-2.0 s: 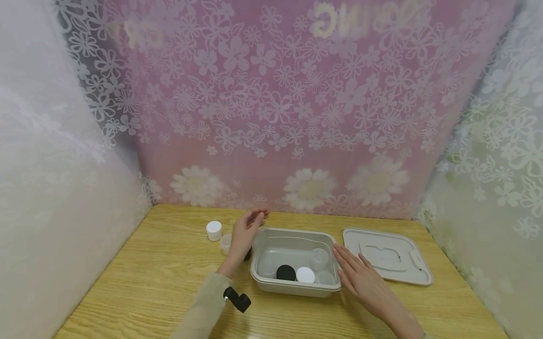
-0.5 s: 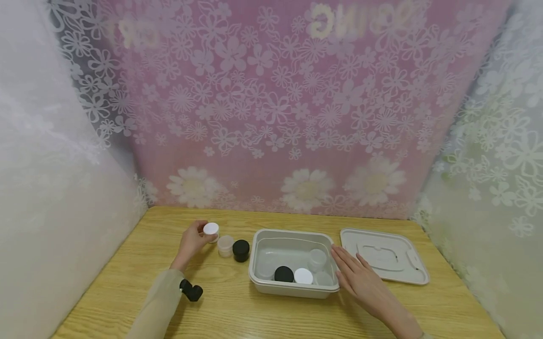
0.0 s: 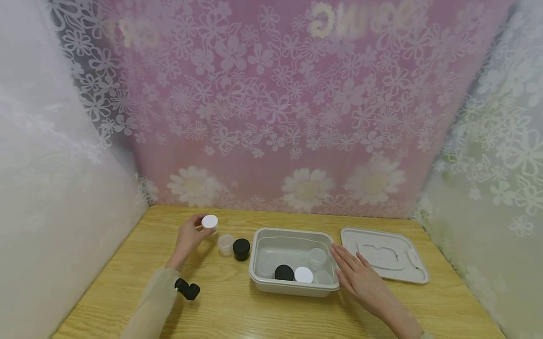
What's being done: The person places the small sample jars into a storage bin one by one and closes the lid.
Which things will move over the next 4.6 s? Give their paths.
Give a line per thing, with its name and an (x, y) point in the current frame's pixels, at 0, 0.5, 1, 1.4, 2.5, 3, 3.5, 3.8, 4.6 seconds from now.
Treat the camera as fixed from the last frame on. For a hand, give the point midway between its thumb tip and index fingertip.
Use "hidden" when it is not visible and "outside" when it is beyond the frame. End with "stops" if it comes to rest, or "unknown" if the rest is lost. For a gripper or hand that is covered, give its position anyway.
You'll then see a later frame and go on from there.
small white-lidded jar: (210, 224) (222, 219) (244, 220) (260, 225) (296, 246) (298, 254) stops
left hand: (218, 222) (230, 216) (252, 219) (269, 224) (305, 246) (305, 253) (308, 253) (305, 241) (263, 212)

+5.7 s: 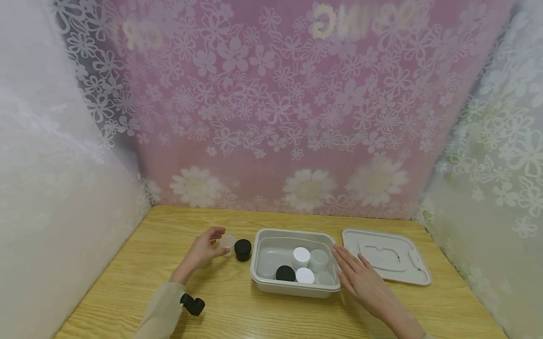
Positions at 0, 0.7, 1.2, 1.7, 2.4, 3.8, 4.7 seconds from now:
small translucent jar: (227, 244) (224, 237) (237, 228) (257, 227) (279, 240) (284, 254) (284, 255)
left hand: (233, 239) (232, 234) (245, 226) (265, 226) (288, 240) (292, 253) (277, 223)

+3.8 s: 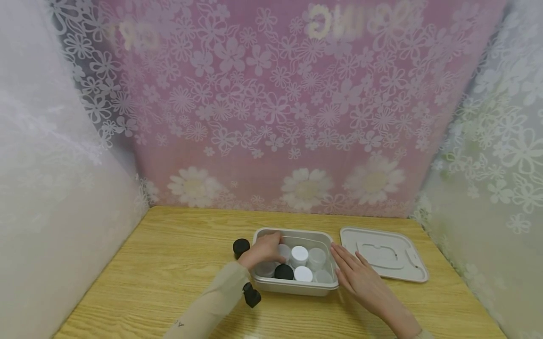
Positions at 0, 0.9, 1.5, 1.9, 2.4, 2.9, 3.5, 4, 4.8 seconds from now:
small black jar: (241, 248) (241, 248) (241, 248) (241, 250) (240, 247) (241, 235) (258, 229) (266, 237) (265, 243)
left hand: (291, 252) (275, 222) (251, 232) (249, 243) (249, 245) (249, 233) (266, 226) (276, 236) (275, 243)

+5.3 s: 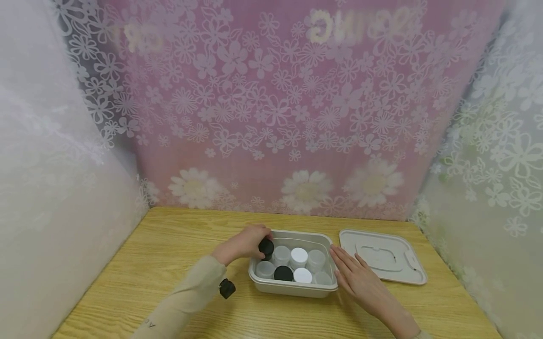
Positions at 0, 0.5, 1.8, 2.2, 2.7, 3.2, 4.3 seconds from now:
left hand: (275, 248) (273, 252) (294, 233) (320, 236) (353, 236) (373, 242) (360, 251)
right hand: (337, 261) (337, 261) (343, 257) (368, 253) (405, 253) (437, 260) (434, 273)

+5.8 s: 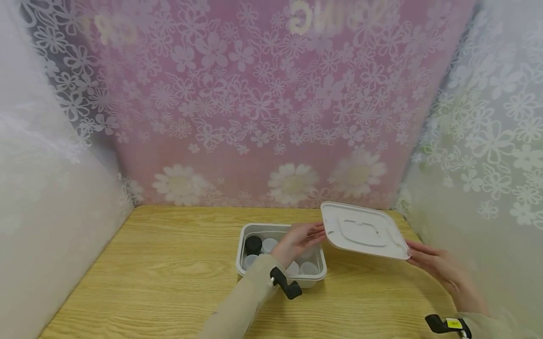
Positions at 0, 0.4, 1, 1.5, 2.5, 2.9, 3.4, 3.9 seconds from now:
white storage bin lid: (363, 231) (349, 231) (333, 232) (317, 231) (288, 227) (288, 221) (290, 214) hidden
left hand: (328, 224) (313, 223) (298, 224) (281, 224) (253, 221) (252, 217) (251, 215) unknown
right hand: (411, 246) (398, 245) (381, 244) (364, 234) (336, 224) (333, 217) (335, 213) unknown

